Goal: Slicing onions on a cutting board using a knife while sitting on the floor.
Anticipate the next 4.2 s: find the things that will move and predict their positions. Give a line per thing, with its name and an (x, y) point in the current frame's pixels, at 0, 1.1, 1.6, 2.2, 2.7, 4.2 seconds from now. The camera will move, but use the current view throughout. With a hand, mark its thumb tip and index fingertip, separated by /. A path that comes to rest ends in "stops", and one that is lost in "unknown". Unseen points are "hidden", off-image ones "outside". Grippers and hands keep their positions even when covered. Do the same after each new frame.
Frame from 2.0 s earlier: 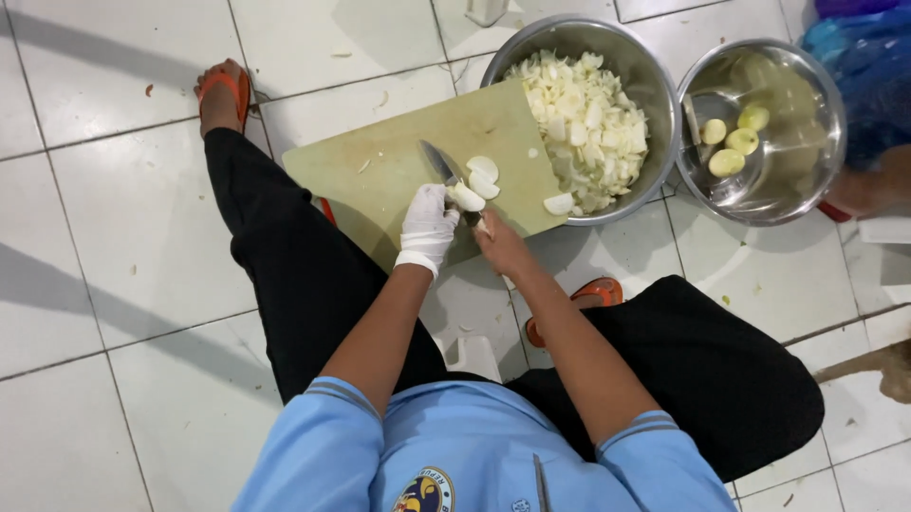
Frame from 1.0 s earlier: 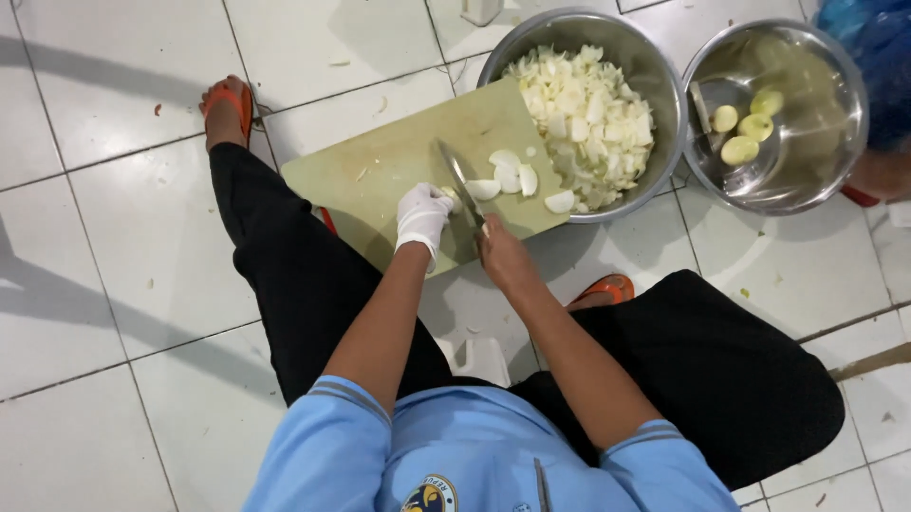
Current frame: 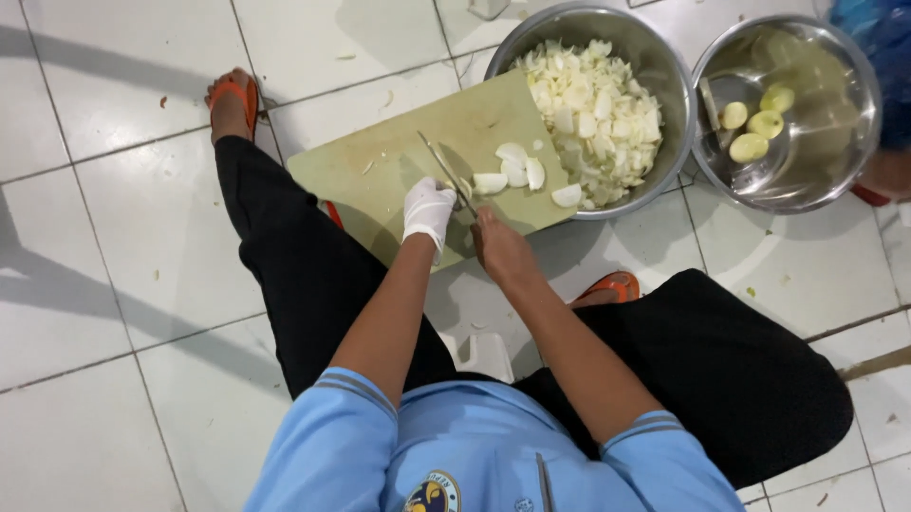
kitchen knife: (461, 195) (660, 132) (775, 163) (781, 169) (785, 182) (562, 174)
peeled onion half: (448, 191) (419, 208) hidden hidden hidden hidden
peeled onion: (749, 148) (749, 148) (749, 148) (739, 154) (747, 159) (512, 148)
left hand: (453, 194)/(449, 192) (425, 218)/(424, 206) (510, 242)/(523, 198) (520, 252)/(524, 203) (522, 252)/(526, 204) (532, 182)/(505, 123)
right hand: (476, 221)/(480, 221) (673, 163)/(681, 143) (789, 177)/(787, 188) (794, 177)/(807, 193) (803, 190)/(813, 206) (586, 203)/(590, 191)

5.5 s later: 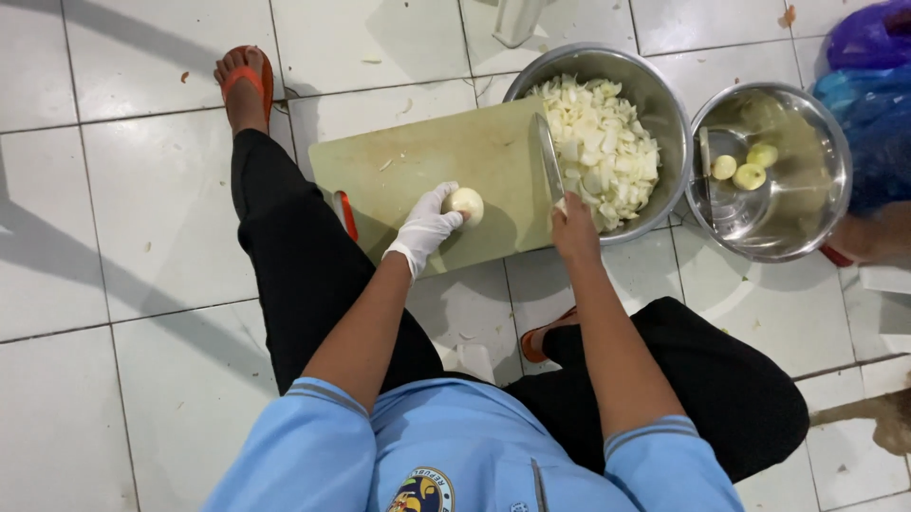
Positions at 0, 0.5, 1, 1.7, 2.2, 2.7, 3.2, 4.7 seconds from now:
kitchen knife: (555, 182) (481, 200) (471, 205) (462, 199) (456, 193) (473, 206) (539, 192) (525, 203)
peeled onion: (464, 206) (458, 198) (455, 197) (458, 198) (459, 199) (453, 200) (409, 184) (409, 184)
left hand: (472, 216)/(460, 187) (467, 198)/(443, 187) (462, 199)/(440, 191) (456, 196)/(444, 195) (475, 204)/(445, 188) (470, 210)/(454, 190) (475, 225)/(463, 185) (488, 203)/(504, 188)
right hand: (557, 209)/(568, 193) (496, 243)/(500, 222) (494, 243)/(496, 227) (478, 235)/(485, 224) (469, 228)/(471, 230) (487, 233)/(487, 230) (536, 222)/(539, 213) (533, 234)/(538, 216)

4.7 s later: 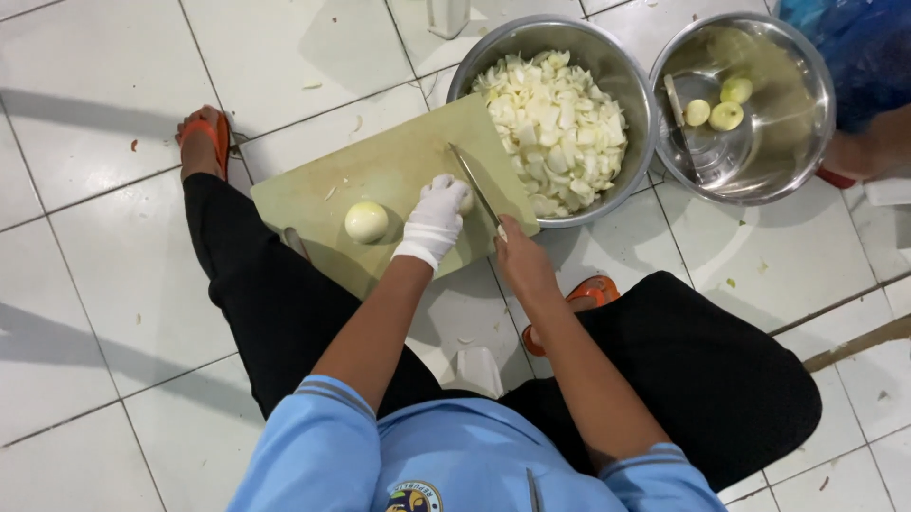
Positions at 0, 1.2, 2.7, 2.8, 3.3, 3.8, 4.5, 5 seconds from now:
kitchen knife: (487, 208) (479, 186) (467, 190) (467, 189) (481, 180) (471, 184) stops
right hand: (501, 237)/(504, 217) (493, 202)/(490, 204) (484, 210)/(484, 202) (486, 204)/(483, 196) (497, 216)/(496, 201) (494, 212)/(492, 196) (485, 223)/(486, 204) (486, 218)/(489, 205)

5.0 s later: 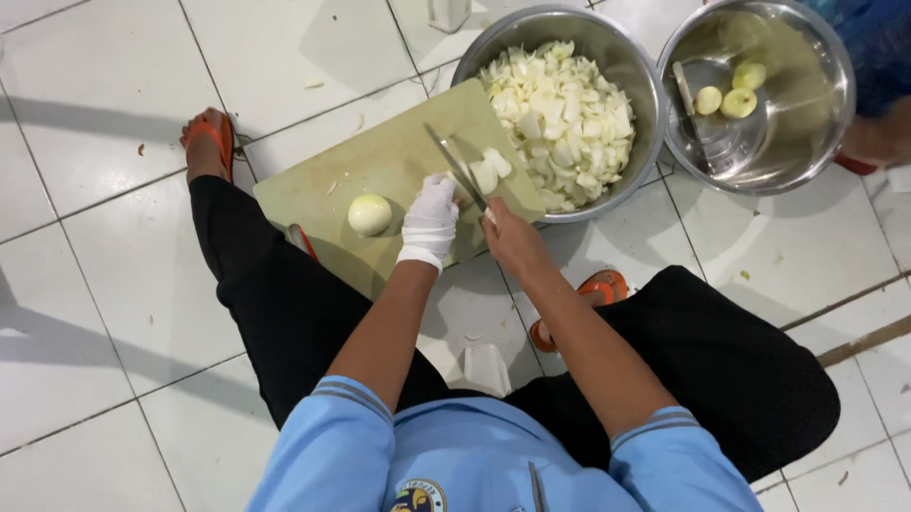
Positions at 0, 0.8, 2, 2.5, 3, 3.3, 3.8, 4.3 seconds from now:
right hand: (489, 220)/(492, 206) (487, 220)/(489, 207) (489, 227)/(490, 211) (488, 231)/(486, 210) (496, 223)/(503, 206) (489, 208)/(493, 219) (485, 199)/(486, 220) (476, 224)/(487, 224)

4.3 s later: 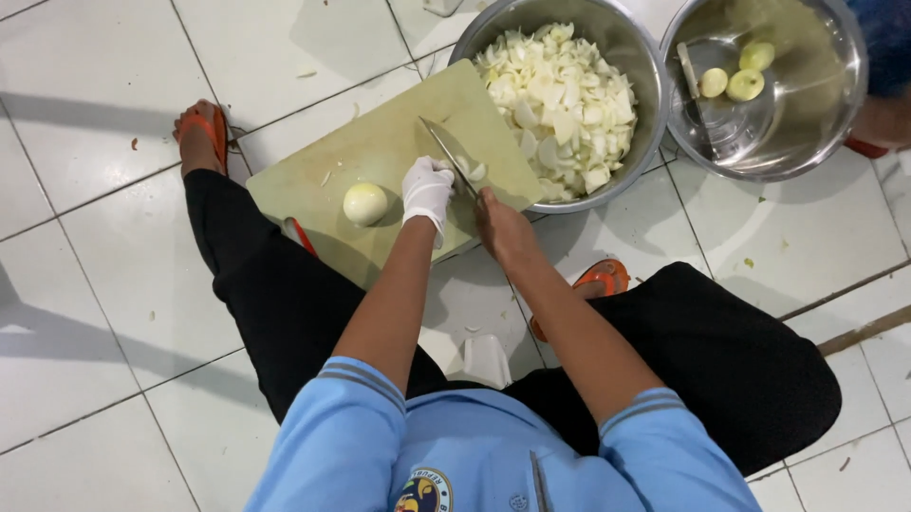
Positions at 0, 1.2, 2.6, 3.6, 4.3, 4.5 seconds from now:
kitchen knife: (464, 181) (468, 185) (530, 185) (447, 192) (445, 189) (449, 202)
peeled onion: (364, 203) (364, 203) (394, 217) (422, 200) stops
left hand: (451, 177)/(450, 174) (456, 175)/(450, 172) (405, 239)/(395, 203) (429, 223)/(428, 199) (436, 222)/(433, 206) (436, 217)/(433, 202)
right hand: (476, 207)/(487, 208) (466, 206)/(474, 203) (531, 212)/(539, 200) (470, 221)/(469, 211) (466, 202)/(464, 219) (463, 201)/(461, 222)

